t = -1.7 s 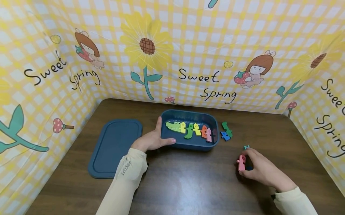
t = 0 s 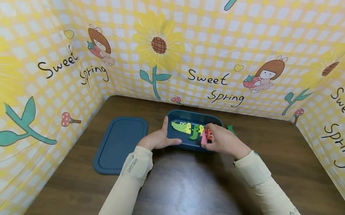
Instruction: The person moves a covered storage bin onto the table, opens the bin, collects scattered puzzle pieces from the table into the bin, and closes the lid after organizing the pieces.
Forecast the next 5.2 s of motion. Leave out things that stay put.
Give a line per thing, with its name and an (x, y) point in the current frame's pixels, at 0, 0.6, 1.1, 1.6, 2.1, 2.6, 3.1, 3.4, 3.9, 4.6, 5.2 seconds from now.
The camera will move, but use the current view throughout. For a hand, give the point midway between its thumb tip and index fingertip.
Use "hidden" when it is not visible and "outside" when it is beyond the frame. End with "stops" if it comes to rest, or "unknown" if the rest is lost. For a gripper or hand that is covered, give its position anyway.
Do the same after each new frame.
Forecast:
pink puzzle piece: (204, 137) (194, 136) (188, 133) (184, 132) (177, 132) (174, 135) stops
dark green puzzle piece: (231, 128) (231, 128) (231, 128) (231, 128) (231, 128) (231, 128) (231, 128) (231, 128) (231, 128) (231, 128) (239, 136)
right hand: (197, 136) (187, 136) (181, 134) (176, 133) (170, 131) (171, 128) (194, 123) (213, 124) (233, 135) (230, 140) (234, 143)

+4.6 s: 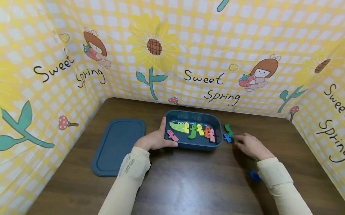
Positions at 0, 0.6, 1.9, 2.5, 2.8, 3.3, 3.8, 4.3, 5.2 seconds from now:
dark green puzzle piece: (229, 130) (236, 135) (233, 145) (233, 146) (232, 147) (232, 143) (227, 134) (216, 131) (202, 130)
right hand: (227, 139) (232, 141) (232, 142) (222, 143) (221, 144) (220, 139) (215, 131) (206, 129) (191, 127)

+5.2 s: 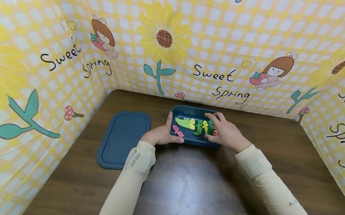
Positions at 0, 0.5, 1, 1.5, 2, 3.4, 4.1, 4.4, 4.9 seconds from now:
dark green puzzle piece: (210, 128) (205, 129) (200, 128) (191, 129) (189, 129) (186, 132) stops
right hand: (198, 125) (194, 126) (189, 127) (181, 127) (180, 128) (242, 137) (256, 153) (257, 155) (261, 164)

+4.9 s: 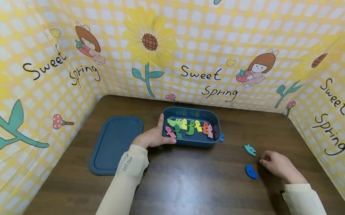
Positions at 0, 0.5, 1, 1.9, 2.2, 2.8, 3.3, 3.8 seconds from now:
small blue puzzle piece: (222, 137) (222, 137) (222, 137) (222, 137) (223, 136) (223, 135) (230, 127) (218, 123)
right hand: (253, 159) (251, 159) (247, 153) (217, 136) (212, 136) (214, 137) (220, 127) (208, 123)

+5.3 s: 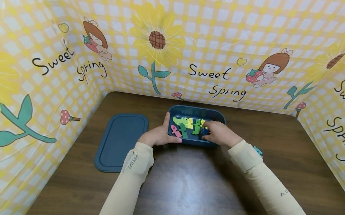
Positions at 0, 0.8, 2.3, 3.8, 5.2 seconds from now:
turquoise puzzle piece: (258, 152) (258, 152) (258, 152) (249, 147) (237, 130)
right hand: (196, 132) (196, 130) (243, 132) (239, 147) (226, 129)

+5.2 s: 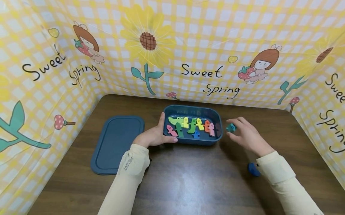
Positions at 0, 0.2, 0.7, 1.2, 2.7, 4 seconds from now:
turquoise puzzle piece: (231, 128) (227, 126) (215, 126) (210, 129) (205, 135) (205, 135)
right hand: (220, 127) (215, 126) (203, 127) (199, 129) (211, 127) (244, 163)

